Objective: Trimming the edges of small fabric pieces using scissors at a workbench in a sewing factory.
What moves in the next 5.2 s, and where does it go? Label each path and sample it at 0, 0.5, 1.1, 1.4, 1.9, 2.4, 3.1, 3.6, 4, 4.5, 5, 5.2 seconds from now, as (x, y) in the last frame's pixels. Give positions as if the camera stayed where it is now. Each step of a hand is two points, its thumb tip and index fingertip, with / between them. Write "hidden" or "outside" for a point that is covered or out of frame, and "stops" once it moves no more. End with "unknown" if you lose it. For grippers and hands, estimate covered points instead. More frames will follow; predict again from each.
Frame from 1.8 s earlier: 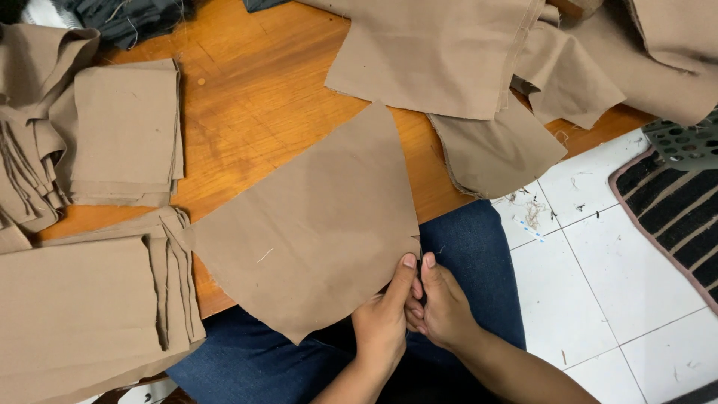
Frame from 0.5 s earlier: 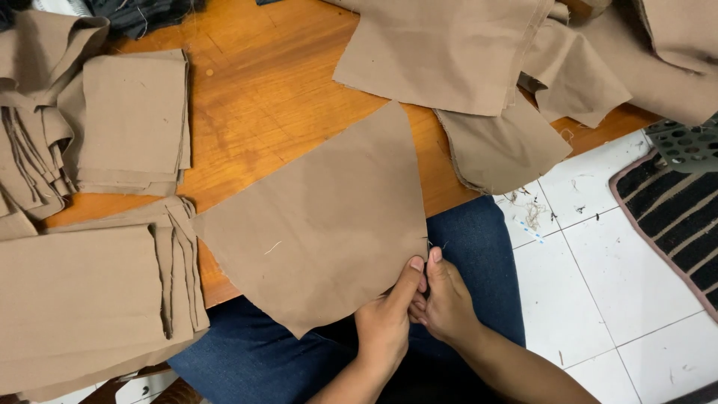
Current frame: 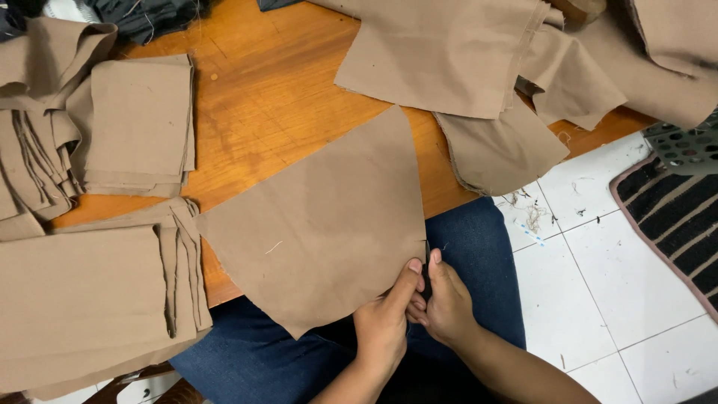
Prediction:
left hand: (414, 262)/(423, 290) (412, 263)/(423, 292) (393, 259)/(395, 257) (397, 257)/(409, 269) (402, 257)/(420, 285) (402, 258)/(422, 290) (402, 265)/(418, 287) (404, 267)/(419, 291) (405, 268)/(418, 291) (407, 269)/(423, 298) (406, 271)/(420, 292) (407, 271)/(419, 292)
right hand: (437, 252)/(418, 294) (435, 254)/(419, 298) (436, 246)/(422, 303) (435, 246)/(420, 300) (440, 246)/(420, 296) (441, 246)/(412, 286) (440, 242)/(403, 270) (439, 241)/(396, 258) (442, 238)/(398, 248) (442, 240)/(398, 245) (442, 239)/(399, 258) (443, 240)/(400, 260)

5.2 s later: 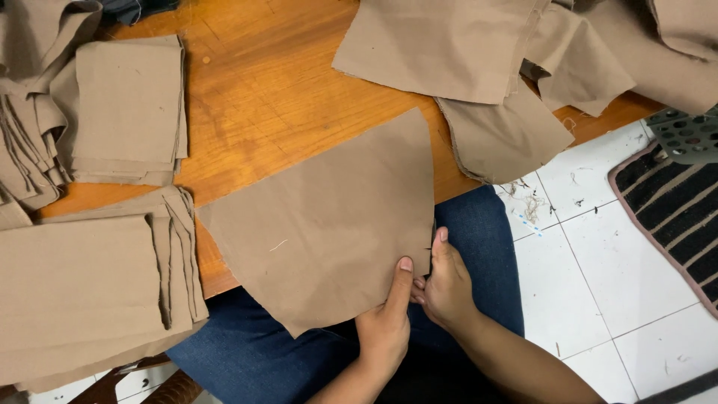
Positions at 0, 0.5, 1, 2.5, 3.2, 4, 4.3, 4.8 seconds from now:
small black thread snips: (432, 252) (432, 252) (432, 251) (437, 248) (440, 242) stops
left hand: (406, 262)/(418, 283) (405, 263)/(419, 290) (385, 264)/(379, 247) (389, 269)/(367, 242) (390, 274)/(363, 245) stops
right hand: (442, 230)/(398, 251) (444, 231)/(408, 265) (442, 231)/(407, 271) (447, 227)/(412, 265) (453, 223)/(411, 247) (455, 224)/(410, 232) (456, 223)/(412, 231) (455, 220)/(417, 219)

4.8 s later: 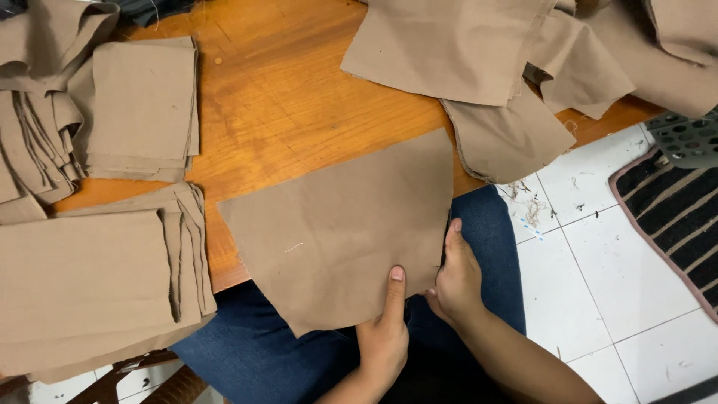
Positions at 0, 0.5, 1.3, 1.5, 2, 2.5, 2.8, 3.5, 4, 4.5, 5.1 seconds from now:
tan fabric piece with curved edge: (342, 233) (352, 270) outside outside outside outside outside outside outside outside outside
small black thread snips: (447, 239) (461, 264) outside outside outside outside outside outside outside outside outside
left hand: (396, 274)/(372, 247) (414, 350)/(434, 327) outside outside outside outside outside outside outside outside outside
right hand: (460, 220)/(422, 219) (434, 267)/(431, 239) outside outside outside outside outside outside outside outside outside

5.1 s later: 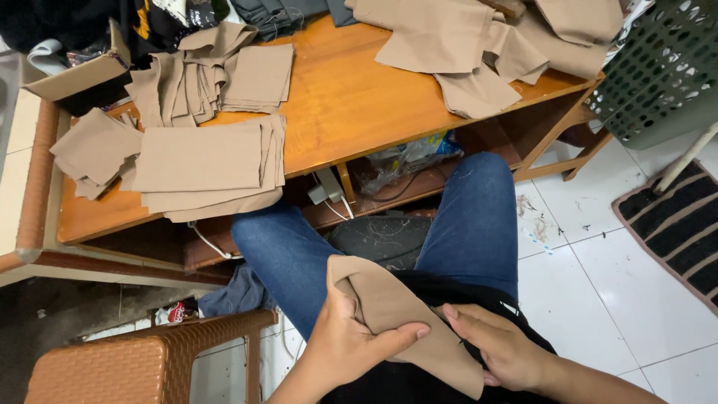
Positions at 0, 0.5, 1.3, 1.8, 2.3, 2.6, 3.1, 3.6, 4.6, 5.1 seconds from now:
right hand: (445, 307)/(448, 353) (445, 306)/(447, 355) (443, 303)/(446, 351) (441, 304)/(446, 352) (441, 306)/(440, 349) (442, 303)/(444, 351) (442, 301)/(451, 355) (442, 301)/(449, 352) (441, 299)/(444, 345) (440, 298)/(434, 341)

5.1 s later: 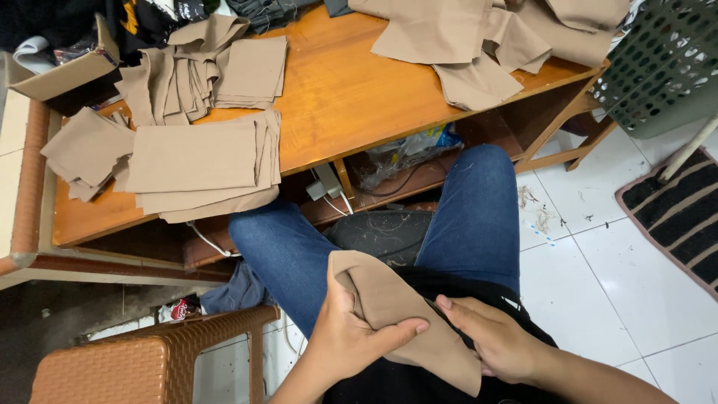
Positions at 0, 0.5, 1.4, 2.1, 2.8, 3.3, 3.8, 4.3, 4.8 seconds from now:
left hand: (421, 324)/(376, 267) (427, 328)/(379, 267) (429, 330)/(380, 267) stops
right hand: (439, 297)/(433, 340) (440, 298)/(435, 342) (439, 295)/(436, 344) (440, 297)/(437, 342) (440, 295)/(433, 343) (438, 292)/(429, 341) (442, 294)/(429, 325) (440, 292)/(432, 339) (441, 293)/(428, 342)

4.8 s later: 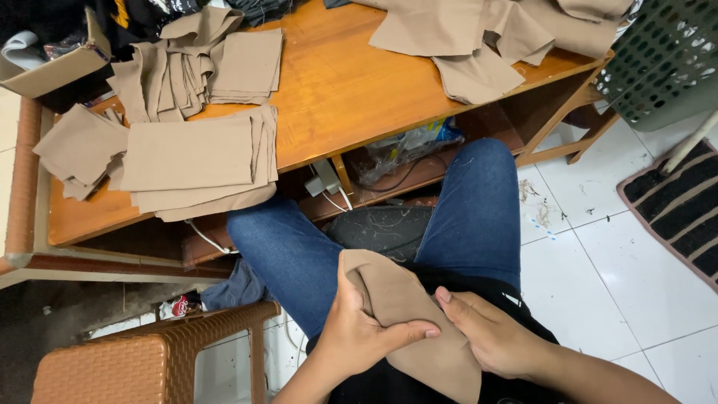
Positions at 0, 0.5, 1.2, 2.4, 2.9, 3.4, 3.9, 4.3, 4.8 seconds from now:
left hand: (434, 330)/(388, 265) (434, 332)/(388, 265) (417, 298)/(390, 271) (422, 300)/(388, 273) (421, 300)/(387, 276) (412, 286)/(384, 273) (414, 289)/(388, 273) (418, 290)/(389, 274) (421, 289)/(391, 276)
right hand: (441, 291)/(428, 340) (440, 292)/(417, 335) (443, 285)/(430, 323) (442, 283)/(428, 333) (442, 285)/(420, 331) (441, 283)/(415, 326) (443, 280)/(421, 315) (443, 278)/(422, 317) (442, 278)/(430, 324)

